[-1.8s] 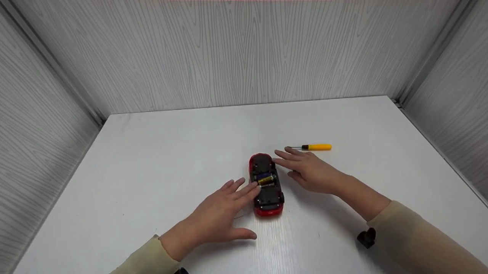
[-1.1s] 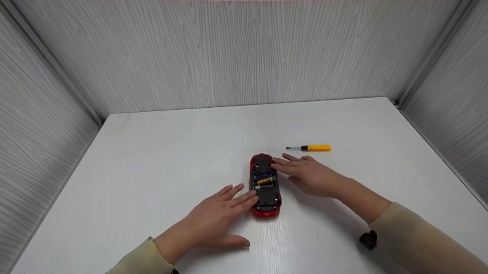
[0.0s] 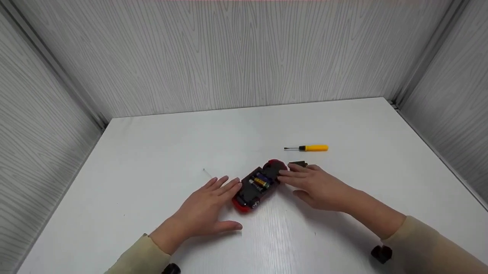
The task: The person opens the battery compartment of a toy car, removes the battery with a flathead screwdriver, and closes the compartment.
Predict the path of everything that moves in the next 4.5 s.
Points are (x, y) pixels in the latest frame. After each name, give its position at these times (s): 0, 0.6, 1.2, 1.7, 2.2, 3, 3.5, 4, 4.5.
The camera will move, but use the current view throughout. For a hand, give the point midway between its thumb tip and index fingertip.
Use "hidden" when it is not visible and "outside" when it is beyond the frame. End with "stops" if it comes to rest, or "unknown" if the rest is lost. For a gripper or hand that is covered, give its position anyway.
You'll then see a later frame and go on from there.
left hand: (239, 201) (237, 194) (238, 190) (238, 188) (240, 181) stops
right hand: (283, 182) (283, 192) (283, 197) (283, 195) (273, 175) (265, 170) (261, 177) stops

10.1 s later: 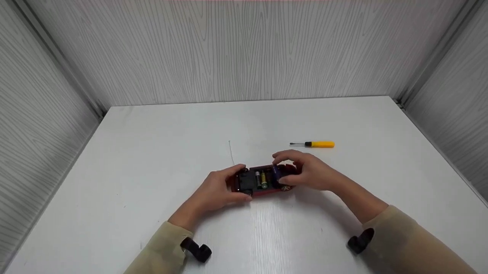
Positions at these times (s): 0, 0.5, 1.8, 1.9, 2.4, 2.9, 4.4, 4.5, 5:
dark blue battery: (277, 172) (299, 151) (326, 156) (325, 157) (324, 160) stops
right hand: (274, 169) (295, 150) (323, 154) stops

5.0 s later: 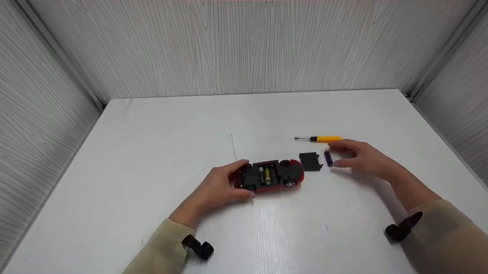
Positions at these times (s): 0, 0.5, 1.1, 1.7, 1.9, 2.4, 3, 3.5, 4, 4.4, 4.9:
gold and green battery: (268, 176) (268, 176) (268, 176) (268, 176) (268, 176) (268, 174) (268, 175) (268, 176) (270, 177) (271, 176) (287, 166)
right hand: (327, 151) (318, 138) (279, 159) (267, 171) (266, 172) (266, 173) (266, 174) (266, 175) (267, 177) (268, 175) (284, 163)

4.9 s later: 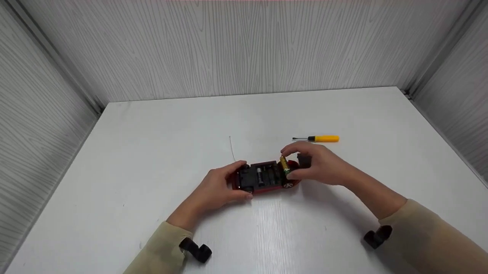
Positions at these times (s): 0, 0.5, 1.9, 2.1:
gold and green battery: (285, 166) (318, 150) (336, 156) (335, 156)
right hand: (282, 163) (314, 147) (332, 153) (332, 154)

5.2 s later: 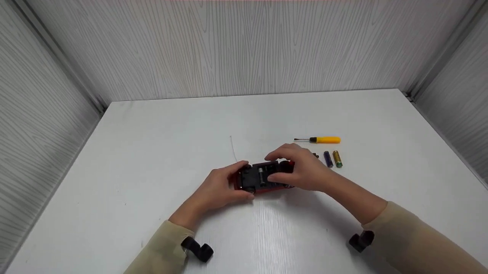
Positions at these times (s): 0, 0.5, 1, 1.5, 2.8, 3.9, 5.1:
black and silver battery: (262, 176) (262, 176) (261, 175) (262, 174) (262, 177) (263, 178) (280, 164)
right hand: (264, 166) (260, 172) (259, 173) (259, 173) (260, 176) (260, 178) (276, 162)

